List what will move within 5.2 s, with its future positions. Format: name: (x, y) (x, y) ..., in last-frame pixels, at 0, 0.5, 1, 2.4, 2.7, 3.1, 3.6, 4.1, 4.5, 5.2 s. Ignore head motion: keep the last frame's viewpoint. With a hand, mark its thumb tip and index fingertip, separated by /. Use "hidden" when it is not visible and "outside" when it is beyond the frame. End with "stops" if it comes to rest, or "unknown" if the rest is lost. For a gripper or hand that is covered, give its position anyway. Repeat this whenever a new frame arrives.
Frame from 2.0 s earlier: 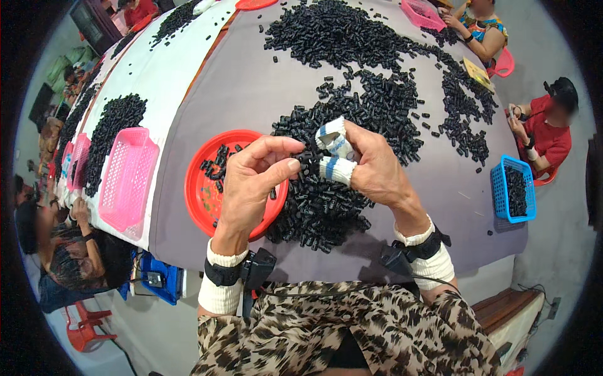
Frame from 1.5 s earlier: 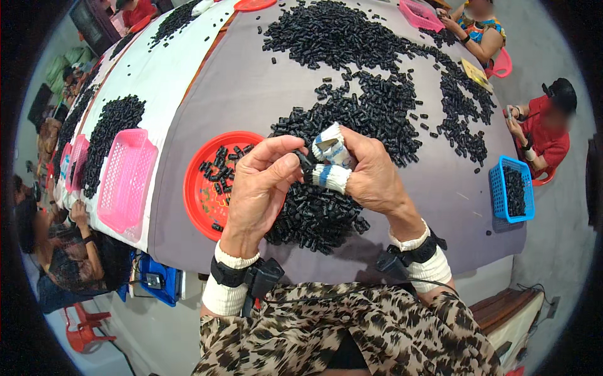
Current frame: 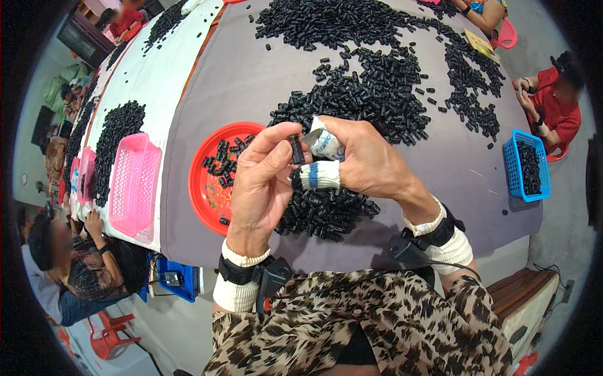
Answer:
small black plastic cylinder: (296, 149) (300, 157) (301, 161) (305, 157) (303, 155) (304, 153) (303, 148) (303, 149) (302, 150) (295, 149)
left hand: (281, 144)/(293, 125) (287, 145)/(297, 129) (288, 146)/(297, 134) (291, 143)/(302, 131) (288, 147)/(296, 131) (293, 144)/(300, 130) (301, 153)/(303, 131) (291, 146)/(300, 126) (284, 153)/(298, 128) (281, 154)/(289, 127)

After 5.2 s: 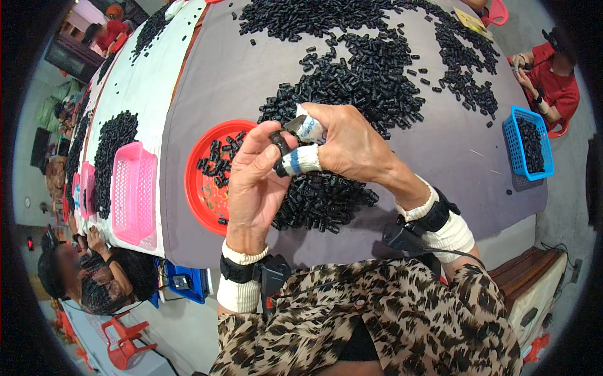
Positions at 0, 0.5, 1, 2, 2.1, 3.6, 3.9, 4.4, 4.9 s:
small knife with cloth-wrapped handle: (306, 127) (305, 129) (297, 141) (298, 149) (296, 150) (351, 121) (349, 119) (321, 118) (323, 121)
small black plastic cylinder: (280, 144) (252, 153) (278, 156) (283, 160) (283, 161) hidden hidden hidden hidden
small black plastic cylinder: hidden hidden hidden hidden hidden hidden (310, 141) (286, 131) (293, 131)
left hand: (265, 150)/(272, 121) (236, 148)/(249, 133) (260, 143)/(274, 133) (270, 144)/(282, 137) (271, 144)/(282, 137) (311, 169)/(308, 160) (305, 148)/(304, 137) (274, 135)/(278, 112) (270, 131)/(278, 114)
right hand: (288, 160)/(304, 141) (304, 141)/(314, 135) (283, 175)/(293, 153) (285, 181)/(293, 156) (285, 181)/(293, 156) (348, 138)/(350, 137) (337, 138)/(345, 135) (304, 148)/(313, 132) (296, 152)/(302, 130)

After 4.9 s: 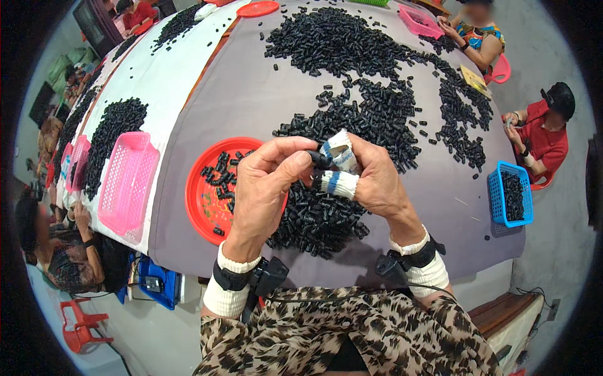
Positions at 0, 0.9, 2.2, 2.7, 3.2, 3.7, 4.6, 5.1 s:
small knife with cloth-wrapped handle: (344, 156) (348, 160) (352, 154) (331, 157) (327, 159) (330, 158) (327, 160) (324, 164)
small black plastic cylinder: (319, 160) (319, 167) (306, 160) (303, 165) (304, 165) (308, 166) (305, 166) (308, 172)
left hand: (303, 156)/(309, 143) (302, 160)/(307, 154) (296, 154)/(309, 143) (291, 153)/(302, 139) (289, 160)/(303, 144) (294, 160)/(305, 145) (295, 164)/(304, 146) (296, 167)/(307, 149)
right hand: (318, 178)/(325, 160) (326, 175)/(328, 159) (325, 170)/(333, 157) (310, 178)/(319, 152) (307, 189)/(321, 169) (309, 185)/(322, 168) (308, 187)/(321, 170) (307, 192)/(325, 175)

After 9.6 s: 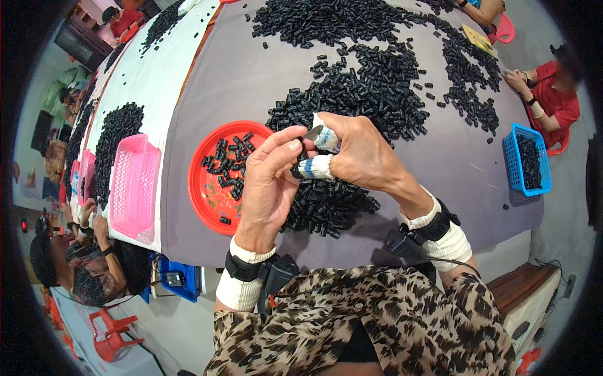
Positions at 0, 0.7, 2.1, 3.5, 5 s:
small knife with cloth-wrapped handle: (322, 137) (318, 139) (338, 118) (386, 157) (315, 108)
left hand: (294, 144)/(301, 128) (284, 144)/(296, 127) (219, 157)/(219, 148) (368, 211)/(366, 208) (260, 125)/(272, 112)
right hand: (304, 165)/(322, 145) (298, 171)/(312, 149) (333, 136)/(342, 134) (385, 165)/(387, 163) (296, 127)/(286, 107)

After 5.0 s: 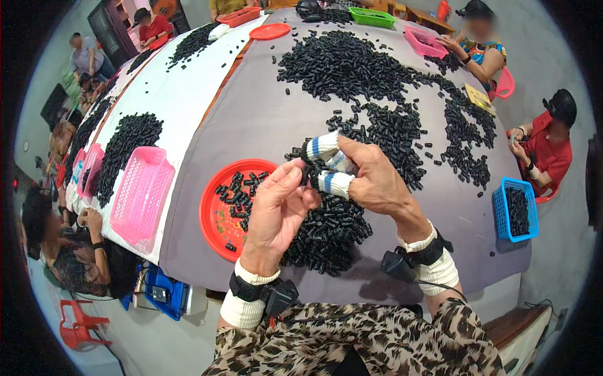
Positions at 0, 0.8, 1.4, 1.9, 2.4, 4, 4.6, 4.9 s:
small knife with cloth-wrapped handle: (338, 163) (341, 176) (340, 182) (338, 185) (348, 174) (328, 191) (334, 189) (335, 188)
small black plastic cylinder: (306, 174) (313, 178) (309, 181) (321, 193) (306, 183) (318, 197) stops
left hand: (290, 168)/(301, 159) (292, 169)/(309, 165) (293, 168)/(309, 167) (313, 188)/(323, 173) (297, 178)/(309, 164) (309, 187)/(318, 177) stops
right hand: (322, 175)/(315, 158) (322, 185)/(325, 173) (318, 189)/(321, 159) (312, 206)/(318, 176) (325, 189)/(332, 168) (315, 211)/(331, 198) stops

